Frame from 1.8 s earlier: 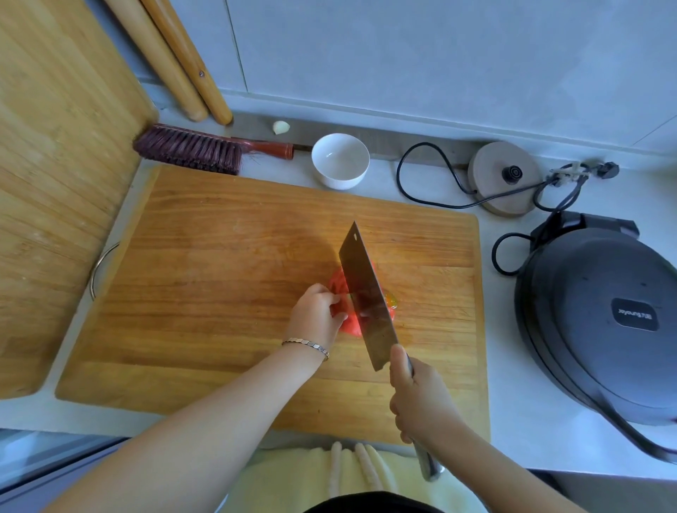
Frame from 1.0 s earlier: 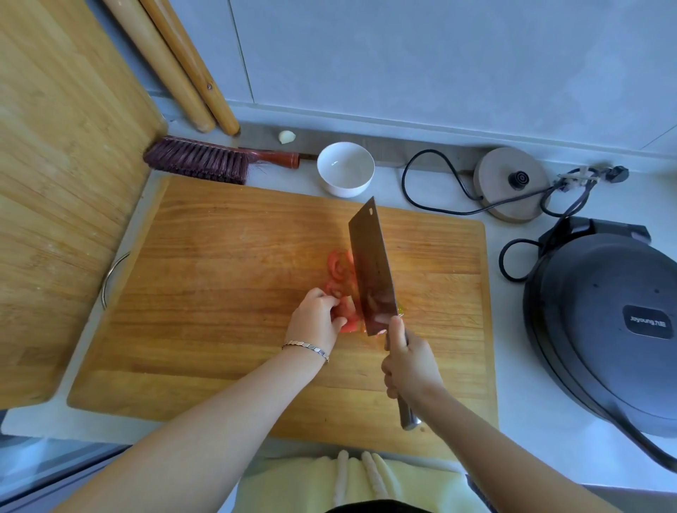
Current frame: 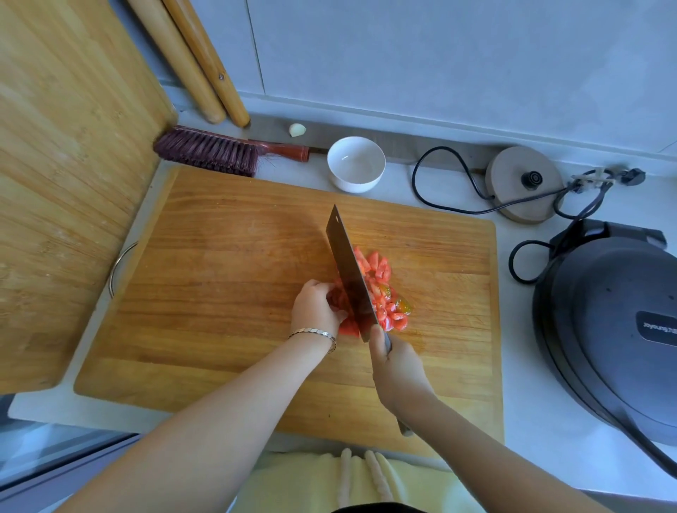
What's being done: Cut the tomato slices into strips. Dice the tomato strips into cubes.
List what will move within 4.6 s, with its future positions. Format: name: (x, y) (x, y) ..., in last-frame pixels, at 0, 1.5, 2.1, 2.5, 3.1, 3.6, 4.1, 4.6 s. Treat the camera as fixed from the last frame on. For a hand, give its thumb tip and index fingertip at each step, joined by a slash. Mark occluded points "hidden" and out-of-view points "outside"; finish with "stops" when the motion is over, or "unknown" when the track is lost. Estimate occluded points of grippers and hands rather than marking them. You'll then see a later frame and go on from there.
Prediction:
steel cleaver: (354, 280) (355, 284) (430, 246) (455, 253) (397, 240) (382, 258) (382, 266) (380, 274)
left hand: (342, 308)/(338, 286) (344, 321)/(343, 298) (359, 316)/(352, 288) (357, 259)/(350, 225) (366, 187)/(367, 168) (365, 214)/(362, 200) (362, 228)/(364, 205) (356, 231)/(354, 206)
right hand: (373, 325)/(382, 359) (375, 331)/(387, 363) (453, 293)/(451, 329) (479, 296)/(484, 332) (433, 247)/(462, 270) (415, 256)/(443, 264) (414, 274)/(444, 279) (414, 271)/(448, 278)

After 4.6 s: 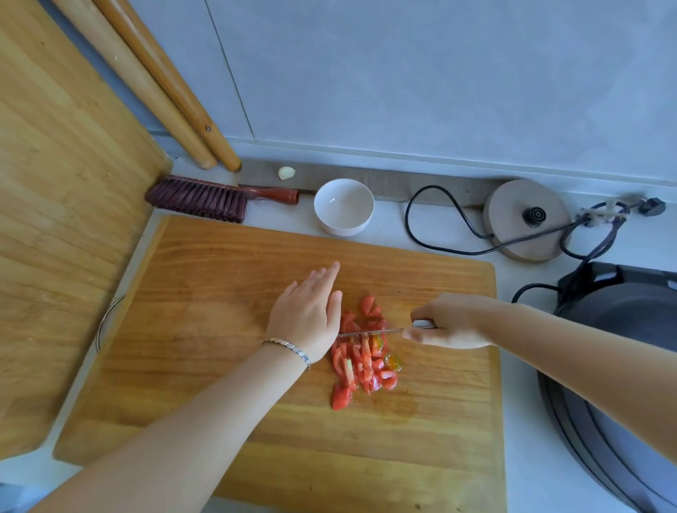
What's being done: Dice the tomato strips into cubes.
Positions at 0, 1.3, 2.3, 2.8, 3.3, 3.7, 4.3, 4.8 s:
steel cleaver: (362, 333) (372, 343) (365, 382) (373, 379) (362, 401) (381, 393) (363, 387) (343, 404)
left hand: (335, 289)/(336, 259) (350, 289)/(353, 249) (331, 327)/(335, 285) (345, 321)/(350, 278) (325, 341)/(323, 290) (356, 336)/(356, 287) (334, 319)/(334, 276) (238, 342)/(229, 301)
right hand: (398, 330)/(436, 337) (412, 342)/(443, 352) (405, 385)/(445, 392) (411, 382)/(443, 395) (408, 398)/(451, 404) (419, 391)/(456, 401) (400, 384)/(444, 398) (394, 417)/(417, 447)

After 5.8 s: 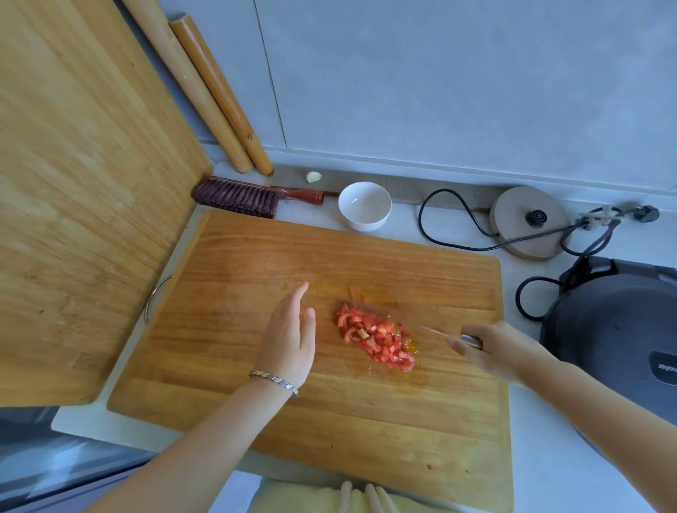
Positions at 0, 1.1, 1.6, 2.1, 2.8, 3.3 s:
steel cleaver: (407, 323) (414, 303) (403, 312) (373, 371) (381, 368) (464, 361)
red tomato pieces: (374, 335) (382, 344) (382, 344) (377, 326) (388, 328) (366, 331)
left hand: (309, 304)/(307, 277) (379, 347)/(355, 335) (354, 307)/(361, 286) (369, 325)/(369, 284) (395, 339)/(400, 306) (352, 289)/(355, 293)
right hand: (445, 339)/(475, 356) (456, 331)/(465, 382) (435, 340)/(464, 369) (443, 370)/(475, 369) (443, 363)/(477, 364) (531, 398)/(579, 387)

